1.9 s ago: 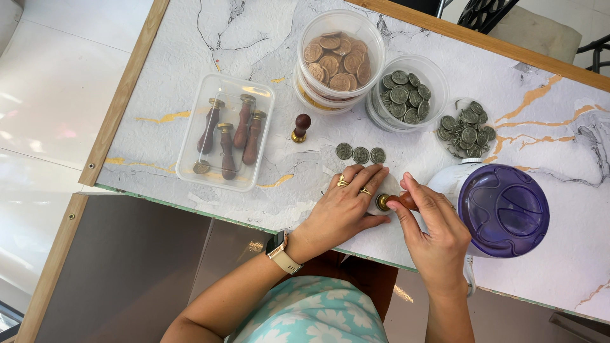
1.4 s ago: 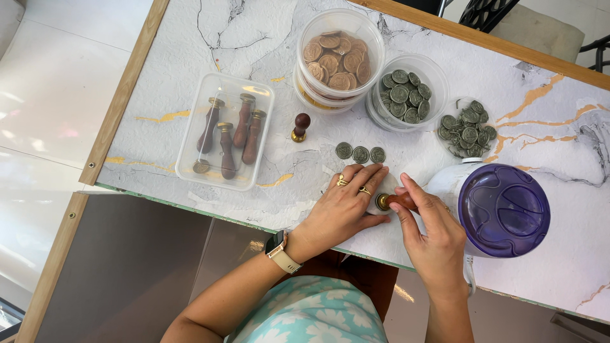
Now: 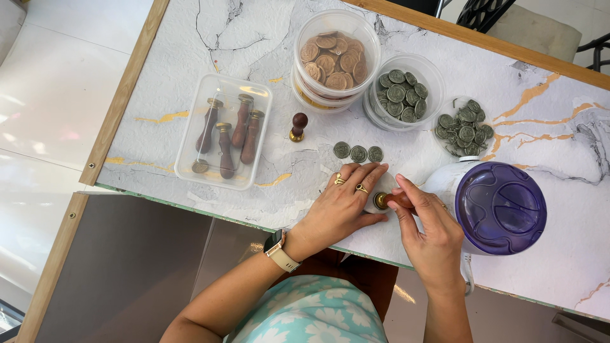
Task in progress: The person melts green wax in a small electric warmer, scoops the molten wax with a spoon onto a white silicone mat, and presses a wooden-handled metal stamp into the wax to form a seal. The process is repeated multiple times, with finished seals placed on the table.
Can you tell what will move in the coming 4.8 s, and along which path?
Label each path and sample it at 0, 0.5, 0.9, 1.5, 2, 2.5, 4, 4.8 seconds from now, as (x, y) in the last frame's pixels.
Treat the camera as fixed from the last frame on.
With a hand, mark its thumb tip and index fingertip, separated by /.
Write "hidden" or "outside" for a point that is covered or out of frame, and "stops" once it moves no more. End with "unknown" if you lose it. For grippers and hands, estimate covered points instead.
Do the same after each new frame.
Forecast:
brass stamp with reddish wooden handle: (395, 201) (395, 201) (395, 201) (397, 202) (423, 205) (438, 202) (544, 198) (488, 193)
green wax seal: (378, 201) (378, 201) (378, 201) (378, 201) (395, 200) (407, 199) (487, 182) (443, 182)
left hand: (388, 218)/(385, 165) (388, 219)/(384, 165) (387, 218)/(385, 164) (387, 219)/(384, 163) (386, 224)/(389, 164) (392, 213)/(383, 165) (437, 154)/(484, 111) (440, 210)/(424, 140)
right hand: (394, 200)/(398, 179) (393, 200)/(399, 179) (394, 200)/(398, 179) (395, 202)/(401, 180) (414, 202)/(439, 182) (427, 196)/(464, 174) (534, 189)/(599, 181) (479, 180)/(533, 174)

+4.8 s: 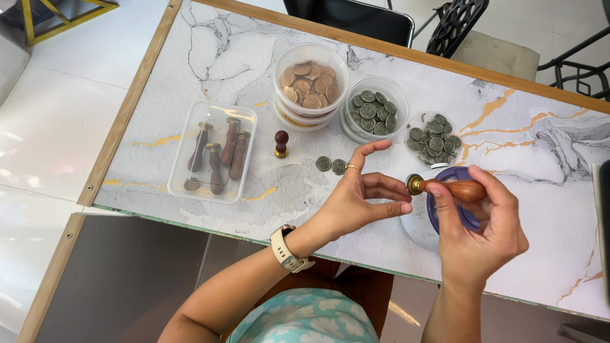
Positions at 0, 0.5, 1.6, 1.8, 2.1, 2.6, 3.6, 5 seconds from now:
brass stamp with reddish wooden handle: (446, 189) (447, 199) (381, 202) (364, 200) (364, 200) (374, 207) (375, 200) (382, 204)
green wax seal: (412, 184) (405, 197) (364, 201) (353, 202) (353, 202) (356, 200) (361, 189) (366, 193)
left hand: (408, 207)/(391, 148) (409, 192)/(395, 140) (341, 170)/(346, 151) (322, 188)/(333, 168) (323, 195)/(337, 170) (342, 190)/(344, 167) (347, 184)/(355, 162) (355, 197)/(347, 161)
right hand: (438, 178)/(479, 169) (439, 190)/(482, 178) (379, 205)/(392, 187) (361, 202)/(369, 181) (361, 200)/(372, 179) (371, 213)/(386, 196) (379, 208)/(386, 197) (388, 212)/(387, 217)

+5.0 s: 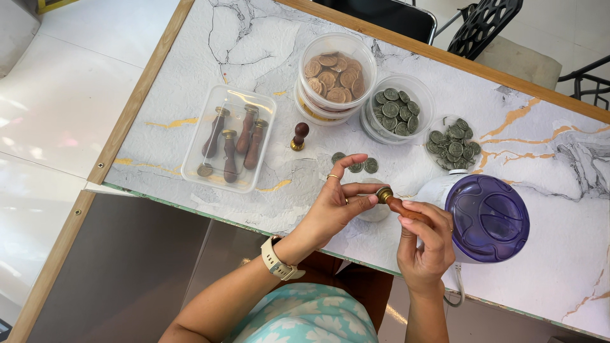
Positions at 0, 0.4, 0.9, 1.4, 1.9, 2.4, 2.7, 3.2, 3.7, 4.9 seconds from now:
brass stamp with reddish wooden handle: (403, 208) (400, 205) (401, 210) (400, 211) (413, 213) (430, 209) (427, 210) (418, 204) (408, 171) (401, 156)
green wax seal: (383, 194) (384, 195) (382, 196) (382, 196) (379, 193) (360, 180) (368, 162) (362, 148) hidden (357, 146)
left hand: (375, 198)/(368, 160) (376, 196)/(368, 161) (375, 197)/(368, 162) (376, 197)/(367, 163) (371, 192)/(364, 162) (358, 180)/(345, 145) (363, 160)/(366, 129) (352, 145)/(362, 118) (346, 168)/(370, 141) (406, 245)/(411, 201)
right hand: (408, 216)/(408, 221) (401, 209)/(415, 207) (395, 213)/(415, 206) (397, 214)/(413, 210) (409, 219)/(434, 211) (427, 208)/(442, 199) (423, 209)/(436, 199) (413, 204)/(423, 191) (411, 172)/(412, 151) (448, 241)/(477, 189)

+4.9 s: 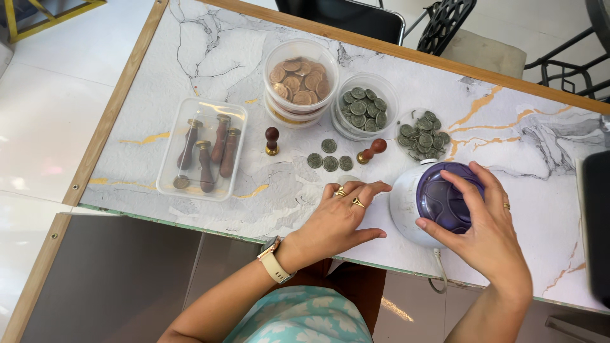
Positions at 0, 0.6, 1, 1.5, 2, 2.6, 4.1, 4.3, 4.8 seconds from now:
white electric wax warmer: (432, 204) (458, 208) (460, 209) (457, 211) (454, 209) (452, 204) stops
purple warmer lid: (451, 198) (495, 181) (488, 187) (483, 187) (488, 180) stops
metal spoon: hidden (477, 224) (477, 224) (477, 224) (468, 223) (481, 205) (468, 208) (467, 211) (477, 201)
left hand: (384, 236)/(384, 192) (442, 260)/(456, 178) (445, 256)/(460, 180) (437, 261)/(449, 183) (440, 264)/(450, 182) (439, 256)/(440, 187) (439, 256)/(444, 190) stops
right hand: (422, 228)/(444, 175) (482, 185)/(498, 152) (487, 186)/(487, 162) (476, 186)/(482, 162) (470, 226)/(478, 224) (501, 221)/(494, 216) (464, 211)/(463, 216) (469, 205)/(465, 213) (511, 195)/(499, 201)

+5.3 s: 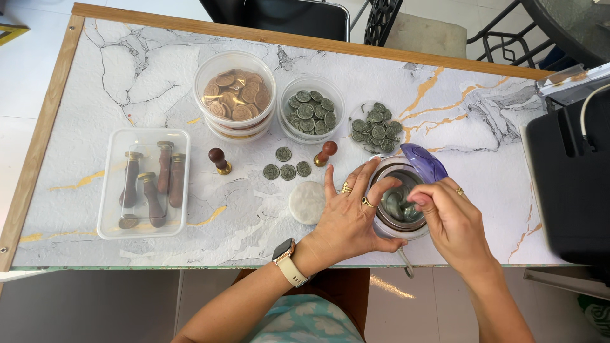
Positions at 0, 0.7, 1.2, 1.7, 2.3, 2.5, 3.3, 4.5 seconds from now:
round white silicone mat: (310, 202) (310, 202) (310, 202) (310, 202) (313, 204) (311, 205) (374, 203) (373, 201)
metal spoon: (408, 207) (414, 192) (419, 198) (418, 201) (420, 203) (416, 200) (454, 191) (449, 196)
left hand: (402, 247)/(395, 182) (403, 248)/(397, 183) (403, 247)/(398, 181) (404, 248)/(400, 179) (326, 231)/(318, 186) (322, 228)/(317, 192) (378, 226)/(383, 172) (375, 222)/(383, 172)
right hand: (414, 201)/(413, 200) (435, 193)/(425, 190) (433, 197)/(424, 187) (433, 196)/(427, 194) (440, 208)/(435, 199) (432, 199)/(425, 193) (486, 201)/(476, 189) (480, 197)/(463, 196)

